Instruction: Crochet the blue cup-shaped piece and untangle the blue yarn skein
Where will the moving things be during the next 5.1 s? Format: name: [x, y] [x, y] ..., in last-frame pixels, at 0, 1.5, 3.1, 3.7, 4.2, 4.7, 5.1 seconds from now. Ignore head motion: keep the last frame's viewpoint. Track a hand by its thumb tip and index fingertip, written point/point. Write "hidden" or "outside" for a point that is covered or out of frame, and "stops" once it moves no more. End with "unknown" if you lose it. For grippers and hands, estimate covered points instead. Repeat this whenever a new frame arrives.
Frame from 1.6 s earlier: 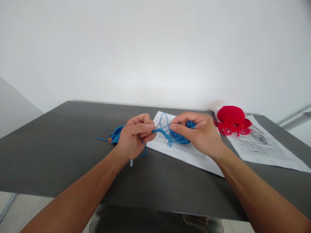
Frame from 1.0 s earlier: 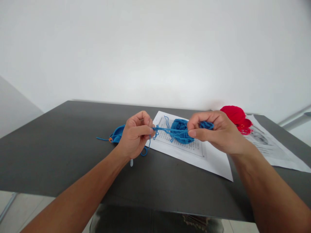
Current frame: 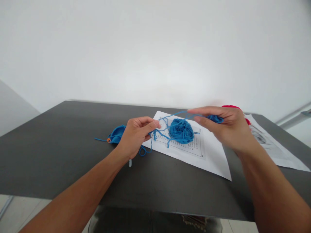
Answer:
small tangled blue yarn bundle: [215, 119] [184, 130] [164, 131] [163, 130] [162, 136] [164, 137] [165, 138]
left hand: [164, 122]/[161, 128] [160, 112]/[144, 134] [162, 114]/[162, 139] [162, 115]/[158, 135] [173, 128]/[162, 139] [165, 131]/[161, 139] [164, 133]/[160, 145]
right hand: [193, 118]/[188, 112] [172, 127]/[167, 123] [143, 172]/[176, 99] [144, 171]/[175, 99] [173, 136]/[160, 108] [180, 109]/[159, 117] [169, 116]/[163, 119]

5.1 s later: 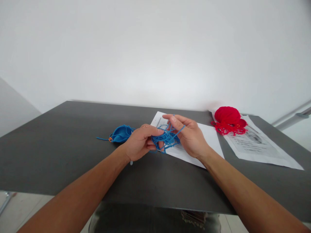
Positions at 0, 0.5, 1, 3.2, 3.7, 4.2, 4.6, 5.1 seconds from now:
small tangled blue yarn bundle: [165, 137] [162, 134] [158, 131] [306, 104] [186, 130] [187, 133] [190, 134] [186, 135]
left hand: [165, 132]/[161, 144] [163, 127]/[158, 135] [161, 121]/[155, 134] [160, 128]/[158, 122] [161, 131]/[160, 127] [167, 134]/[163, 130] [168, 136]/[167, 134] [164, 130]/[164, 130]
right hand: [170, 116]/[164, 119] [166, 125]/[166, 119] [169, 138]/[171, 125] unknown

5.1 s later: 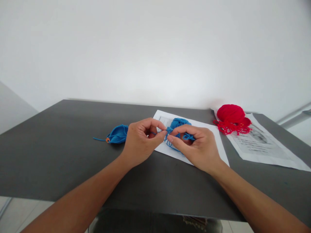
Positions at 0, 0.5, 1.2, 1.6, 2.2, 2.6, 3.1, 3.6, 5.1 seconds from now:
left hand: [165, 131]/[165, 131] [166, 134]/[167, 136] [166, 134]/[168, 134] [161, 128]/[160, 130] [166, 132]/[169, 133] [162, 127]/[160, 127] [171, 135]/[166, 129] [171, 137]/[168, 135] [176, 145]/[175, 137]
right hand: [169, 137]/[171, 140] [173, 133]/[168, 138] [172, 134]/[168, 141] [176, 132]/[170, 135] [173, 135]/[169, 141] [177, 133]/[172, 138] [174, 133]/[169, 137] [174, 135]/[169, 139] [173, 140]/[173, 145]

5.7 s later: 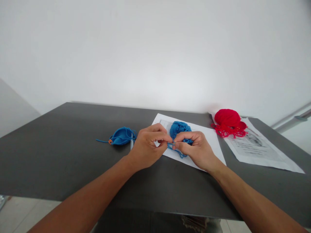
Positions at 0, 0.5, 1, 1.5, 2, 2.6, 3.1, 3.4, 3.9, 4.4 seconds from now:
small tangled blue yarn bundle: [187, 142] [185, 143] [184, 133] [171, 138] [163, 138] [163, 115] [243, 77] hidden outside hidden
left hand: [165, 140]/[174, 146] [172, 138]/[177, 133] [174, 141]/[173, 129] [174, 146]/[175, 136] [169, 139]/[172, 138] [179, 115]/[179, 116] [175, 150]/[177, 128] [174, 136]/[169, 137] [135, 112]/[130, 122] [136, 141]/[137, 139]
right hand: [175, 145]/[173, 149] [173, 149]/[173, 154] [179, 133]/[181, 126] [170, 140]/[169, 138] [169, 132]/[173, 139] [181, 124]/[178, 102] [234, 39]/[225, 65] unknown

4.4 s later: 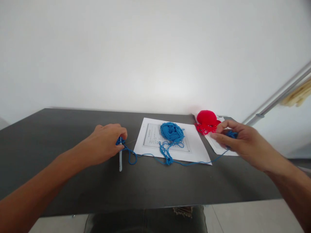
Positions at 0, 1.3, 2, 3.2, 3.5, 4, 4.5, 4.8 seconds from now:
left hand: [125, 144]/[126, 142] [157, 132]/[156, 130] [156, 130]/[151, 129] [152, 130]/[154, 133] [149, 128]/[148, 131] [149, 125]/[145, 128] [154, 137]/[157, 136] [150, 135]/[152, 137]

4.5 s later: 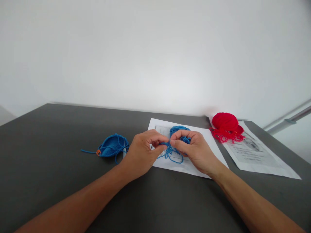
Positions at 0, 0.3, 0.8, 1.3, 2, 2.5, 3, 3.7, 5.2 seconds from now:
small tangled blue yarn bundle: [185, 140] [186, 139] [184, 141] [185, 141] [188, 140] [196, 145] [186, 140] [184, 141] [182, 143]
left hand: [166, 146]/[170, 145] [161, 143]/[164, 146] [162, 142]/[159, 135] [163, 150]/[158, 148] [150, 129]/[145, 117] [154, 114]/[150, 138] [156, 116]/[165, 139] [168, 147]/[163, 142] [175, 153]/[169, 151]
right hand: [167, 144]/[171, 144] [171, 140]/[173, 142] [173, 143]/[174, 145] [176, 143]/[175, 145] [174, 141]/[177, 143] [184, 128]/[186, 133] [165, 141]/[166, 138] [163, 142]/[166, 143] [169, 143]/[171, 145]

